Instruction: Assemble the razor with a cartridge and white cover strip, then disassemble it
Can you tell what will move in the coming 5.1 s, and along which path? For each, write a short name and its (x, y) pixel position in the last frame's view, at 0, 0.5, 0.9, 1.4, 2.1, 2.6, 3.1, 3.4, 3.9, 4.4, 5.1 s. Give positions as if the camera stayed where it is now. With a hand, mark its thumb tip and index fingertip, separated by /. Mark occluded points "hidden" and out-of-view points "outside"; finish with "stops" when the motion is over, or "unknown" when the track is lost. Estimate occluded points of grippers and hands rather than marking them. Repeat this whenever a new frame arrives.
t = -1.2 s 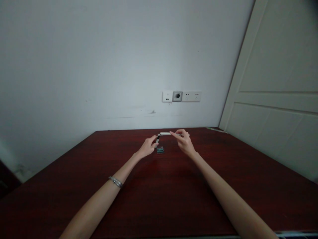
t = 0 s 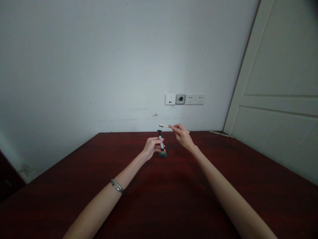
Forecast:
white toothbrush: (174, 129) (172, 131) (174, 130) (175, 130) (172, 128) (172, 128) (174, 129) (172, 129) (172, 128) (173, 128) (178, 142)
right hand: (176, 131)/(168, 125) (174, 133)/(166, 129) (178, 132)/(169, 128) (176, 131)/(170, 128) (173, 129)/(167, 127) (173, 130)/(167, 127) (174, 130)/(169, 127) (173, 129)/(167, 127) (173, 129)/(168, 126) (173, 130)/(168, 127) (175, 138)/(172, 137)

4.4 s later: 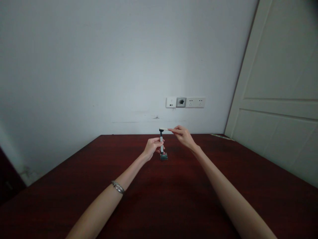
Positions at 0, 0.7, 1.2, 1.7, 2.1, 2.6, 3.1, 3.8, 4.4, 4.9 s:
white toothbrush: (174, 131) (178, 144) (172, 155) (171, 152) (171, 150) (170, 149) (170, 153) (169, 147) (167, 151) (169, 148)
right hand: (174, 132)/(169, 129) (175, 140)/(173, 140) (170, 147)/(168, 152) (169, 146)/(167, 151) (169, 145)/(167, 150) (169, 144)/(167, 149) (169, 144)/(167, 150) (168, 143)/(165, 148) (166, 145)/(164, 151) (168, 143)/(166, 149)

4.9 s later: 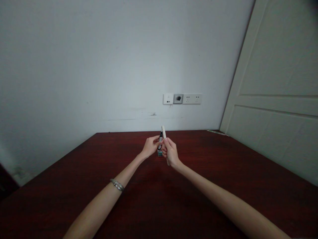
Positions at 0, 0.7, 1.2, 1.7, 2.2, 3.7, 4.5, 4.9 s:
black and silver razor handle: (160, 140) (160, 140) (160, 139) (152, 142) stops
white toothbrush: (166, 145) (165, 146) (162, 152) (176, 144) (177, 146) (167, 146) (172, 143) (172, 145)
left hand: (161, 143)/(163, 141) (161, 143)/(163, 142) (161, 142)/(162, 139) (152, 143)/(156, 141) stops
right hand: (164, 140)/(162, 146) (164, 141)/(162, 147) (159, 149)/(159, 155) (173, 143)/(176, 150) (174, 147)/(177, 152) (167, 147)/(169, 151) (171, 144)/(173, 147) (171, 146)/(173, 150)

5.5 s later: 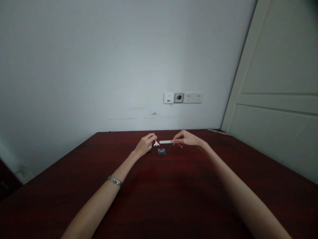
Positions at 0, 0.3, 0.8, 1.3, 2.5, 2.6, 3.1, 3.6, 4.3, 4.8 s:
black and silver razor handle: (154, 143) (155, 142) (154, 142) (152, 140) (159, 150) (159, 151) (159, 150) (159, 149) (160, 150) (160, 152)
white toothbrush: (174, 141) (170, 142) (168, 145) (177, 144) (172, 141) (171, 142) (174, 141) (172, 142) (171, 142) (174, 141)
left hand: (152, 140)/(158, 139) (154, 140)/(159, 139) (153, 140)/(159, 139) (153, 140)/(156, 139) (163, 150)/(161, 151) (163, 150)/(161, 152) (162, 150)/(160, 151) (162, 150)/(160, 151) (163, 150)/(162, 152) (163, 154)/(162, 154)
right hand: (172, 143)/(175, 147) (169, 144)/(171, 148) (168, 145)/(169, 149) (174, 143)/(175, 147) (170, 140)/(170, 145) (169, 141)/(169, 145) (172, 140)/(172, 145) (171, 140)/(170, 145) (170, 141)/(171, 148) (171, 139)/(172, 145)

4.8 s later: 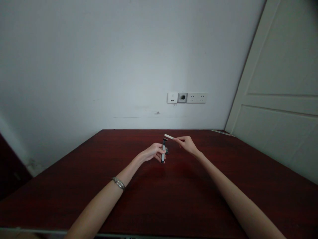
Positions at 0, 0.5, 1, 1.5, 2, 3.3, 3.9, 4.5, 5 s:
black and silver razor handle: (163, 151) (164, 150) (161, 145) (162, 143) (162, 143) (159, 141) stops
white toothbrush: (177, 140) (178, 140) (176, 138) (177, 137) (174, 139) (169, 140) (174, 143) stops
left hand: (167, 152)/(165, 153) (167, 153)/(165, 153) (165, 148)/(162, 146) (165, 147)/(163, 145) (165, 147)/(164, 145) (161, 144)/(161, 141) (157, 143)/(162, 142) stops
right hand: (175, 138)/(175, 144) (176, 138)/(176, 143) (174, 137)/(174, 142) (175, 135)/(172, 140) (173, 137)/(171, 142) (168, 137)/(168, 145) (173, 143)/(173, 150) (171, 144)/(172, 150) (173, 141)/(175, 148)

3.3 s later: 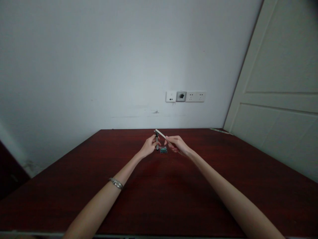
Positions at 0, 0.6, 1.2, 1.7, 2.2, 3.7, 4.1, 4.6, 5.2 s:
black and silver razor handle: (157, 140) (156, 142) (156, 141) (155, 141) (157, 142) (163, 146) (160, 143) stops
white toothbrush: (167, 139) (172, 142) (171, 143) (173, 141) (174, 140) (177, 136) (178, 133) (170, 143) (170, 149)
left hand: (159, 143)/(160, 140) (155, 142)/(160, 141) (156, 144)/(161, 142) (157, 142)/(160, 141) (158, 143)/(160, 141) (166, 146)/(165, 147) (164, 143)/(162, 143) (162, 145)/(161, 143) (161, 145)/(160, 143)
right hand: (167, 136)/(166, 144) (171, 142)/(172, 149) (169, 142)/(170, 149) (172, 140)/(173, 147) (172, 139)/(175, 147) (175, 135)/(175, 140) (176, 131)/(175, 138) (167, 137)/(167, 144) (166, 141)/(166, 148)

